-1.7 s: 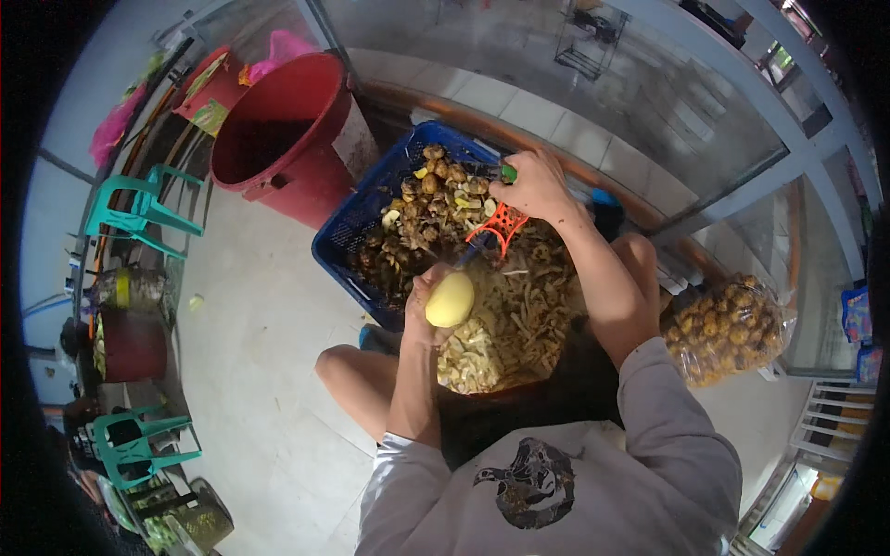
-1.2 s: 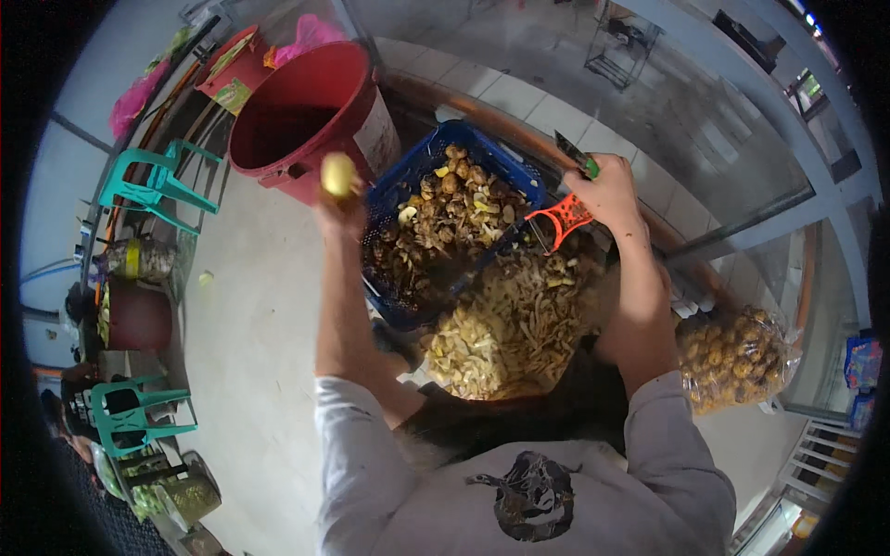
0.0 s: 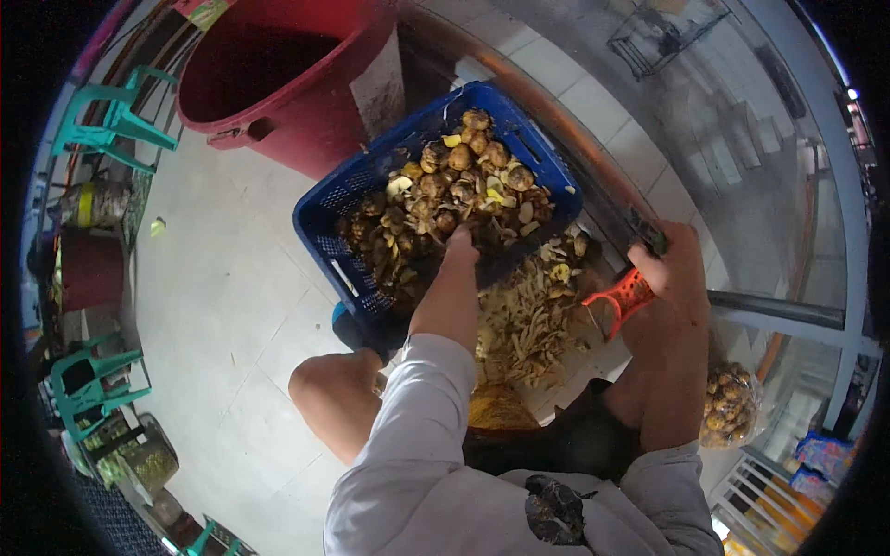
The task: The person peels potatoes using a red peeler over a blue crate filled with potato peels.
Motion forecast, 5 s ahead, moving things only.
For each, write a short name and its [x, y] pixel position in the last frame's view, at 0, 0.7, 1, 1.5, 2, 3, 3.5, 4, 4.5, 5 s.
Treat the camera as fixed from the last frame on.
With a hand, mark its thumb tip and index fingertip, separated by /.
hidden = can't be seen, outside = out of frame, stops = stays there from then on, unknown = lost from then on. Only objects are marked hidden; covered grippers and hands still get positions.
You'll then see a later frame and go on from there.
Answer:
red-orange peeler: [622, 297] [621, 302] [620, 300] [603, 324] [518, 293] hidden hidden hidden hidden hidden
green-handled knife: [647, 232] [646, 240] [642, 231] [625, 257] [573, 212] [516, 325] [526, 313] [520, 316] [491, 321] [514, 313]
round potato: hidden [474, 232] [496, 228] [542, 276] [459, 290] [480, 319] [464, 321] [481, 325] [470, 306] [478, 335]
left hand: [464, 226]/[463, 237] [466, 218]/[463, 230] [497, 219]/[496, 212] [546, 305]/[552, 242] [463, 310]/[444, 263] [481, 353]/[455, 301] [473, 362]/[439, 292] [476, 366]/[454, 295] [477, 348]/[442, 280] [474, 379]/[470, 286]
right hand: [635, 245]/[646, 236] [633, 250]/[642, 245] [633, 245]/[651, 255] [624, 281]/[640, 284] [557, 231]/[580, 204] [480, 388]/[494, 320] [490, 363]/[518, 324] [482, 394]/[510, 311] [489, 353]/[509, 334] [476, 384]/[505, 321]

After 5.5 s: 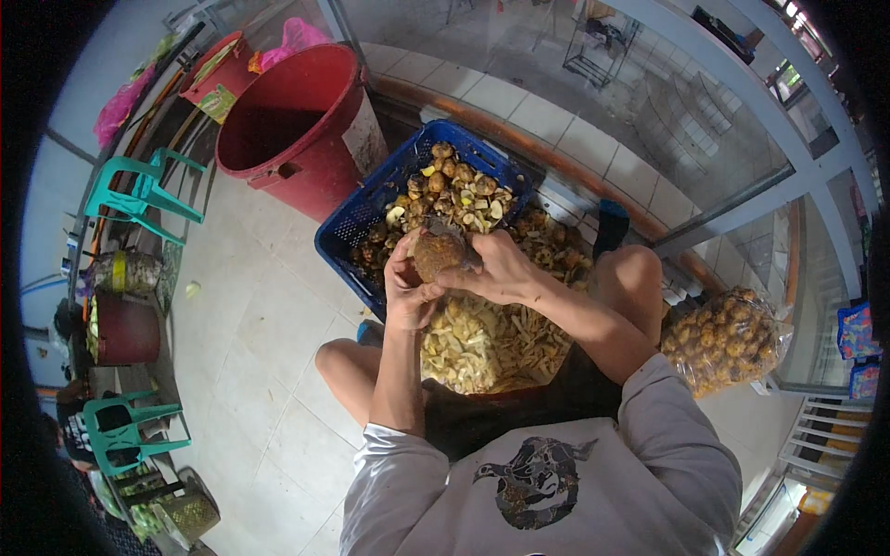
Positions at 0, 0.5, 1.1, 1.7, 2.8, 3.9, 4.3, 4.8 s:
left hand: [442, 289]/[425, 230] [432, 267]/[409, 230] [443, 275]/[426, 242] [452, 278]/[436, 237] [451, 278]/[432, 240] [446, 267]/[426, 236] [447, 275]/[425, 239] [442, 264]/[417, 241]
right hand: [439, 289]/[468, 264] [454, 238]/[487, 256] [445, 285]/[475, 257] [448, 285]/[475, 250] [446, 289]/[480, 254] [444, 277]/[480, 245] [444, 292]/[469, 252] [442, 274]/[470, 246]

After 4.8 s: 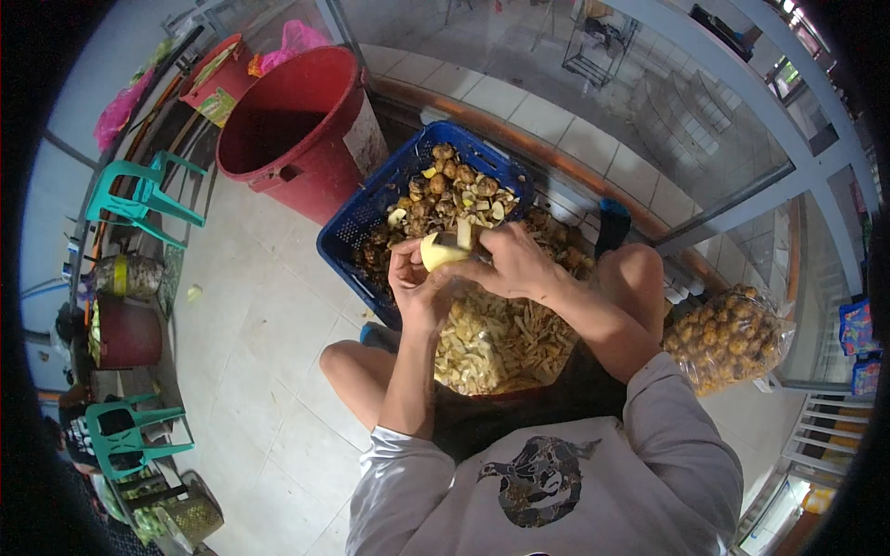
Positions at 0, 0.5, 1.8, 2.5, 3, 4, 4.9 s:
green-handled knife: [464, 245] [466, 241] [469, 237] [461, 246] [471, 243] [463, 249] [475, 208]
round potato: [444, 252] [450, 264] [448, 259] [449, 250] [454, 261] [449, 255] [427, 243]
left hand: [445, 266]/[420, 242] [449, 287]/[439, 244] [455, 281]/[437, 238] [450, 270]/[425, 236] [453, 282]/[437, 241] [456, 271]/[439, 234] [403, 261]/[426, 232]
right hand: [445, 275]/[472, 247] [451, 300]/[468, 260] [454, 294]/[475, 249] [448, 287]/[485, 249] [453, 293]/[469, 252] [453, 273]/[491, 253] [474, 228]/[499, 243]

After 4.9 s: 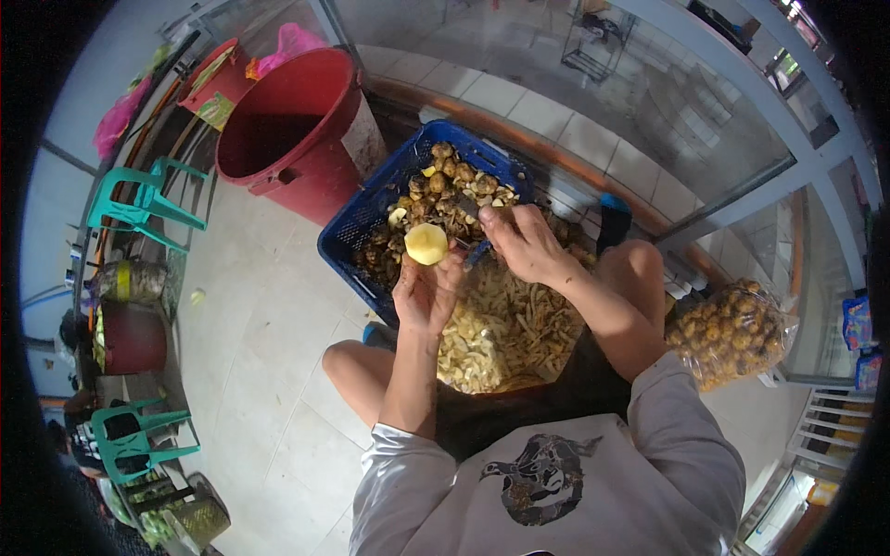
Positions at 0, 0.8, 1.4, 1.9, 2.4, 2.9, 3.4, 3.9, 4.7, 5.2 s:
red-orange peeler: hidden [423, 253] [447, 223] [477, 158] [516, 168] [505, 173] [501, 226] [499, 250] [474, 274] [493, 277]
green-handled knife: [471, 207] [487, 188] [520, 190] [526, 155] [552, 155] [541, 154] [496, 208] [493, 217] [468, 239] [478, 242]
round potato: [426, 243] [230, 170] hidden hidden hidden hidden hidden hidden hidden hidden
small oval potato: hidden hidden hidden hidden hidden [433, 250] [454, 209] [462, 228] [442, 243] [434, 226]
left hand: [401, 261]/[424, 232] [372, 229]/[375, 225] [444, 231]/[446, 227] [446, 171]/[449, 164] [427, 262]/[429, 269] [425, 245]/[428, 243] [464, 217]/[446, 207] [470, 240]/[455, 228] [453, 247]/[438, 229] [438, 243]/[420, 223]
right hand: [471, 228]/[497, 241] [491, 209]/[493, 200] [528, 202]/[525, 186] [510, 176]/[526, 167] [541, 162]/[554, 157] [533, 167]/[533, 162] [508, 226]/[503, 202] [513, 228]/[503, 213] [482, 255]/[483, 228] [497, 259]/[497, 234]

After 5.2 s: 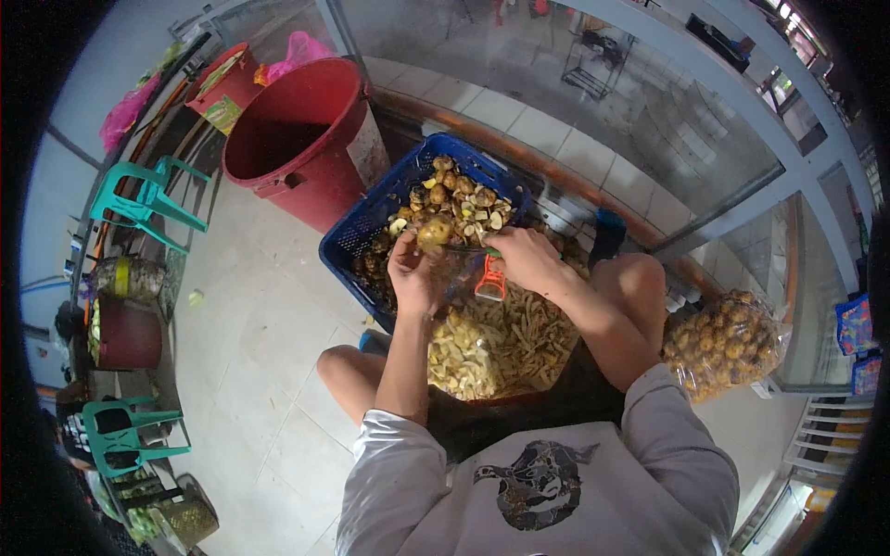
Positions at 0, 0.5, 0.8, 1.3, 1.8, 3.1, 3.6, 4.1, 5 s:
red-orange peeler: [491, 279] [489, 247] [490, 239] [493, 236] [504, 216] [502, 219] [487, 246] [494, 232] [488, 240]
green-handled knife: [476, 250] [515, 194] [497, 192] [491, 186] [514, 166] [516, 171] [486, 190] [500, 182] [497, 185]
small oval potato: [434, 234] [432, 247] [457, 259] [474, 266] [464, 265] [468, 264] [468, 264] [468, 263] [456, 260]
left hand: [438, 250]/[421, 229] [425, 244]/[417, 227] [468, 265]/[457, 240] [482, 283]/[469, 249] [463, 284]/[451, 247] [461, 281]/[462, 247] [461, 280]/[461, 245] [461, 283]/[456, 244] [451, 279]/[449, 246]
right hand: [494, 267]/[494, 243] [491, 217]/[505, 212] [492, 198]/[508, 210] [490, 196]/[501, 195] [507, 177]/[514, 183] [507, 179]/[519, 189] [490, 193]/[508, 200] [497, 183]/[513, 188] [491, 191]/[509, 202]

